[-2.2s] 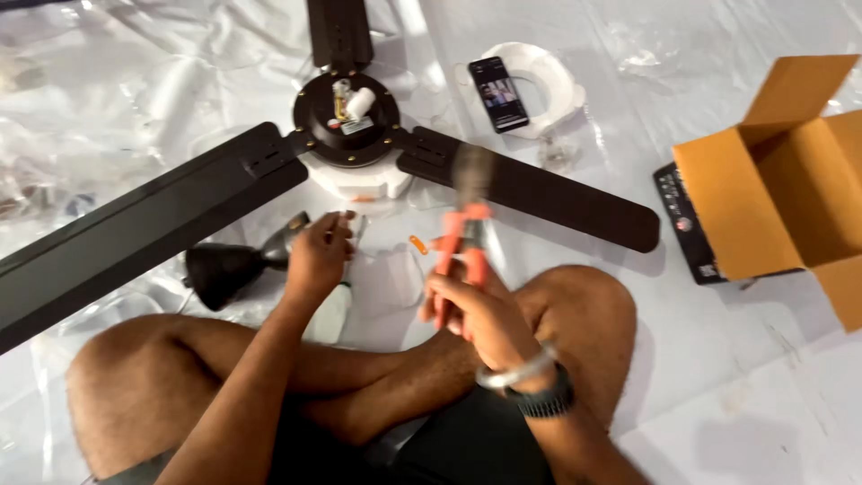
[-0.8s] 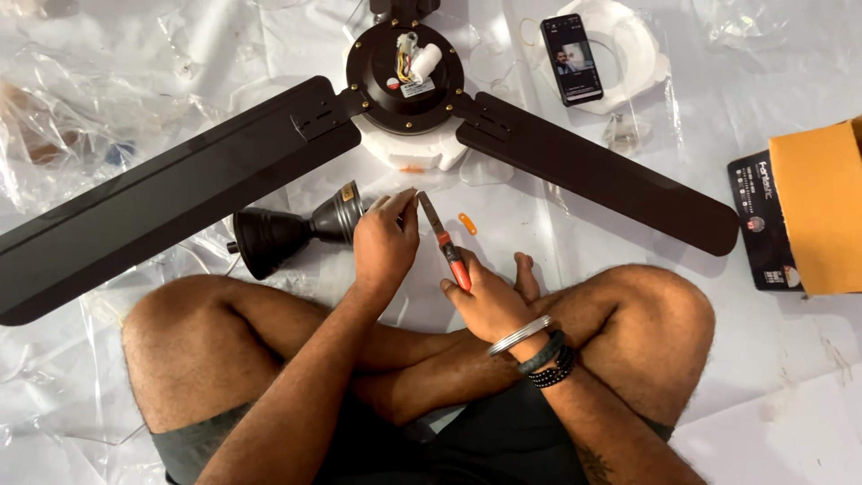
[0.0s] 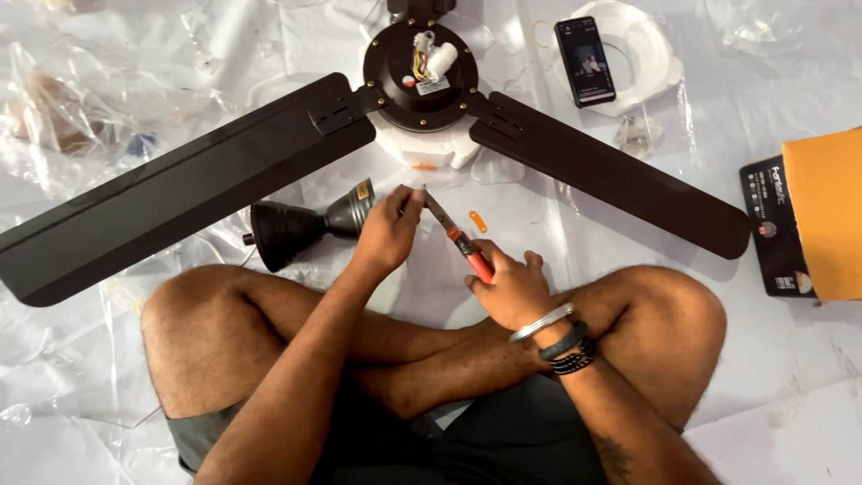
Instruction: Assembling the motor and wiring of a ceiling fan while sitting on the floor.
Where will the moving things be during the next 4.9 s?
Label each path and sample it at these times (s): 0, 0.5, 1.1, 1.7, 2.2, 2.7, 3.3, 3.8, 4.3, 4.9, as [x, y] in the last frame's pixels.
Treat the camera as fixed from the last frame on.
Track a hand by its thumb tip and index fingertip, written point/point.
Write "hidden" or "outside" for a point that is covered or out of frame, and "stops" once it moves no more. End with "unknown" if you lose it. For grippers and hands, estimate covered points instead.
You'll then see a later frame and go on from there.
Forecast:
red-handled pliers: [462, 241] [491, 227] [494, 231] [508, 188] [495, 204] [488, 231] [495, 227] [475, 241] [527, 257] [527, 257]
thin white wire: [422, 193] [439, 207] [437, 216] [420, 220] [426, 215] [417, 209] [412, 209] [434, 226] stops
left hand: [417, 195]/[418, 204] [443, 205]/[422, 236] [439, 213]/[431, 205] [448, 224]/[427, 211] [432, 214]/[432, 191] [418, 210]/[411, 183] [419, 212]/[418, 185] [445, 215]/[443, 212] [438, 216]/[439, 203] [435, 218]/[430, 199]
right hand: [469, 280]/[473, 246] [516, 244]/[496, 213] [525, 255]/[498, 219] [517, 211]/[518, 166] [506, 236]/[509, 224] [504, 260]/[488, 223] [509, 252]/[508, 222] [471, 252]/[482, 240] [450, 218]/[438, 222] [445, 217]/[431, 224]

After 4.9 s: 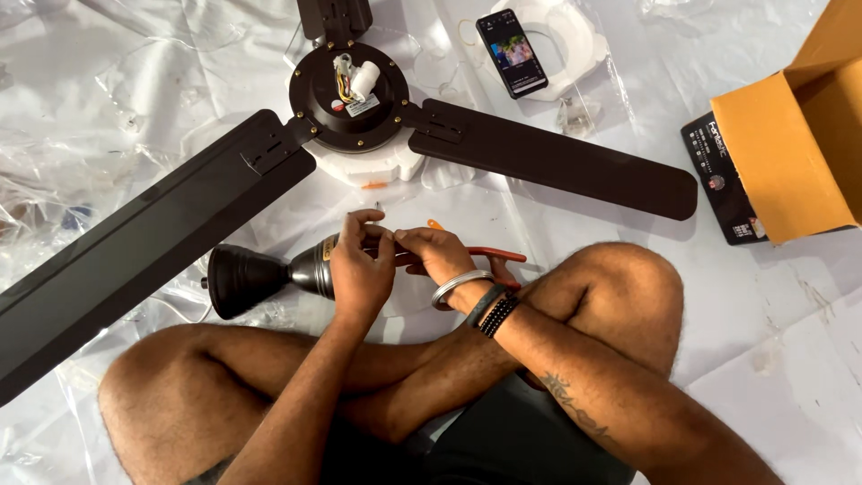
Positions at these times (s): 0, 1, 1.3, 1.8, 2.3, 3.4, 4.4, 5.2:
red-handled pliers: [485, 257] [485, 257] [485, 257] [435, 257] [426, 279] [408, 263] [386, 269] [381, 299]
thin white wire: [395, 240] [393, 244] [388, 240] [363, 229] [366, 216] [363, 212] [357, 219] [355, 245]
left hand: [390, 237]/[382, 219] [389, 238]/[384, 223] [383, 239]/[374, 220] [359, 223]/[349, 206] [365, 223]/[358, 210] [361, 219]/[360, 204] [357, 211]/[355, 225] [335, 201]/[338, 218]
right hand: [401, 233]/[390, 242] [397, 246]/[398, 253] [396, 247]/[399, 244] [433, 258]/[441, 244] [416, 306]/[408, 281] [410, 294]/[413, 264] [389, 311]/[386, 280] [389, 345]/[384, 303]

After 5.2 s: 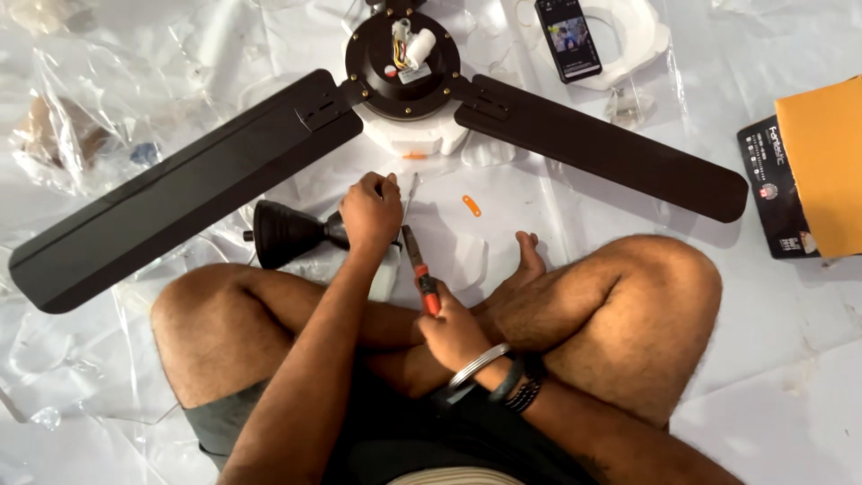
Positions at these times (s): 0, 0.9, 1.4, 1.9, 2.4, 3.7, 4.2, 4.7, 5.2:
red-handled pliers: [422, 273] [432, 275] [449, 284] [467, 276] [470, 240] [449, 216] stops
black downrod with cone canopies: [321, 232] [321, 232] [328, 217] [316, 244] [297, 238] stops
thin white wire: [401, 220] [411, 218] [421, 208] [406, 203] [407, 209] [413, 225] [414, 220] [415, 215] [385, 203]
left hand: [388, 175]/[387, 193] [407, 189]/[395, 197] [409, 150]/[387, 152] [409, 188]/[401, 207] [408, 209]/[401, 210] [408, 225]/[408, 222] [413, 224]/[406, 227] [412, 218]/[407, 215] [375, 195]/[374, 199]
right hand: [423, 319]/[422, 280] [423, 311]/[421, 280] [442, 330]/[441, 302] [444, 285]/[450, 272] [457, 251]/[481, 225] [419, 219]/[417, 223] [420, 217]/[417, 219] [419, 218]/[417, 211] [422, 236]/[425, 215]

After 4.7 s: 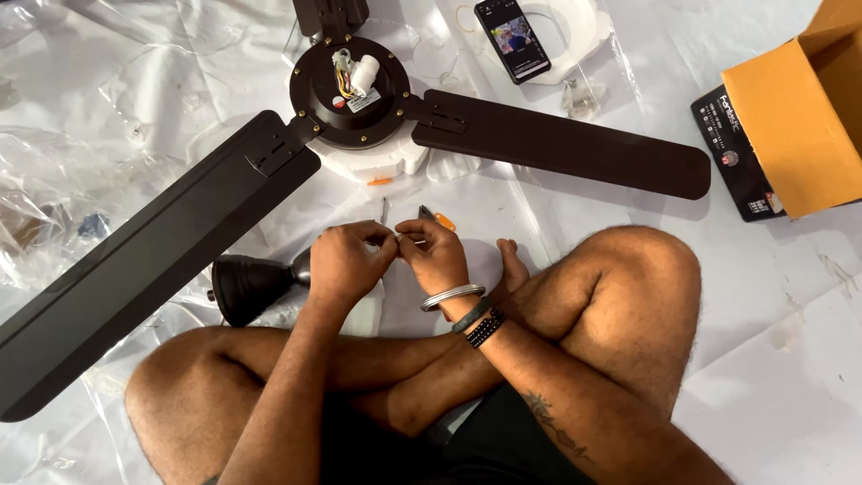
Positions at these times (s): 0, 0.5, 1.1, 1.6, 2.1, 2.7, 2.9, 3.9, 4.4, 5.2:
thin white wire: [396, 236] [363, 229] [364, 236] [373, 243] [372, 250] [376, 244] [377, 242] [386, 233] [379, 232] [374, 215]
left hand: [394, 240]/[388, 237] [352, 223]/[352, 226] [352, 221]/[350, 224] [361, 229]/[359, 235] [362, 230]/[358, 233] [362, 230]/[357, 231] [361, 229]/[356, 231] [374, 231]/[358, 237] [376, 230]/[365, 238] [366, 222]/[368, 205]
right hand: [400, 237]/[397, 231] [406, 253]/[406, 231] [383, 251]/[382, 242] [379, 256]/[379, 238] [379, 256]/[380, 251] [382, 255]/[382, 259] [381, 254]/[384, 259] [408, 228]/[402, 248] [386, 233]/[375, 248] [373, 226]/[366, 250]

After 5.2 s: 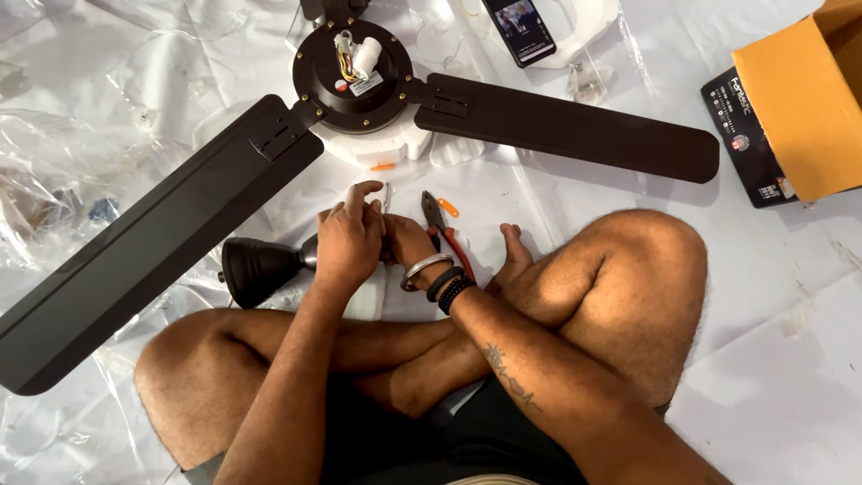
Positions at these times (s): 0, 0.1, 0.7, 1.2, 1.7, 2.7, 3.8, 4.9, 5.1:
red-handled pliers: [443, 232] [443, 232] [443, 232] [443, 232] [443, 232] [448, 218] [447, 232] [415, 267] [430, 246]
thin white wire: [384, 199] [386, 197] [380, 227] [381, 246] [383, 251] [381, 203] [384, 202] [363, 195] [358, 198]
left hand: [376, 206]/[378, 190] [373, 210]/[376, 189] [382, 227]/[382, 222] [384, 252]/[386, 241] [385, 260]/[388, 253] [386, 205]/[381, 184] [388, 206]/[381, 203] [379, 195]/[365, 200] [374, 199]/[367, 203]
right hand: [383, 211]/[376, 236] [384, 212]/[378, 233] [376, 228]/[383, 232] [379, 238]/[391, 236] [387, 212]/[394, 223] [442, 254]/[459, 206] [432, 247]/[431, 241] [410, 283]/[400, 277] [418, 263]/[425, 245]

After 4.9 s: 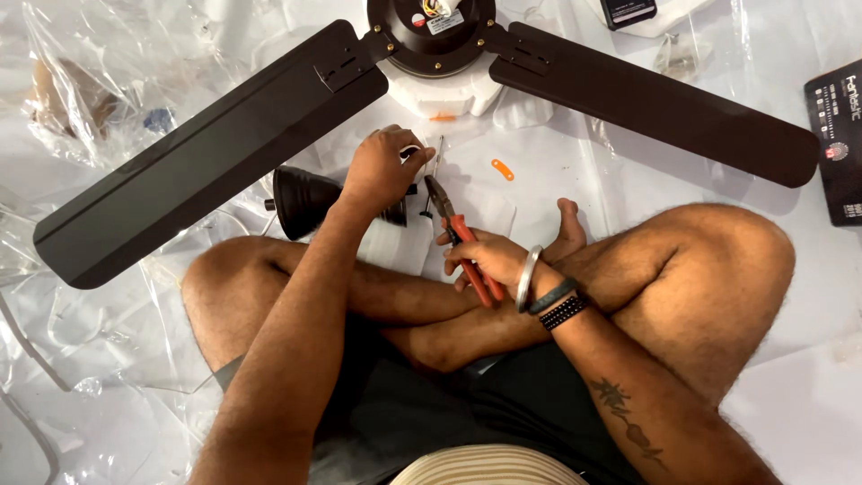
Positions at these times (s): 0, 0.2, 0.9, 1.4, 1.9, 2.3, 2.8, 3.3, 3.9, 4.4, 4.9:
red-handled pliers: [458, 234] [476, 215] [463, 199] [458, 198] [453, 204] [459, 200] [460, 217] [457, 210] [461, 202] stops
thin white wire: [415, 151] [409, 154] [409, 159] [409, 158] [414, 154] [417, 161] [427, 181] [431, 184] [435, 174] stops
left hand: [431, 154]/[415, 157] [425, 158]/[417, 160] [426, 161]/[420, 163] [427, 160]/[423, 163] [429, 157]/[422, 158] [429, 170]/[420, 149] [428, 186]/[420, 181] stops
right hand: [449, 250]/[438, 242] [460, 231]/[468, 215] [466, 229]/[473, 179] [463, 224]/[463, 178] [463, 221]/[465, 193] [459, 222]/[463, 204] [448, 227]/[447, 229] [447, 227]/[451, 220] [452, 225]/[460, 207] [450, 225]/[457, 208] [451, 214]/[469, 239]

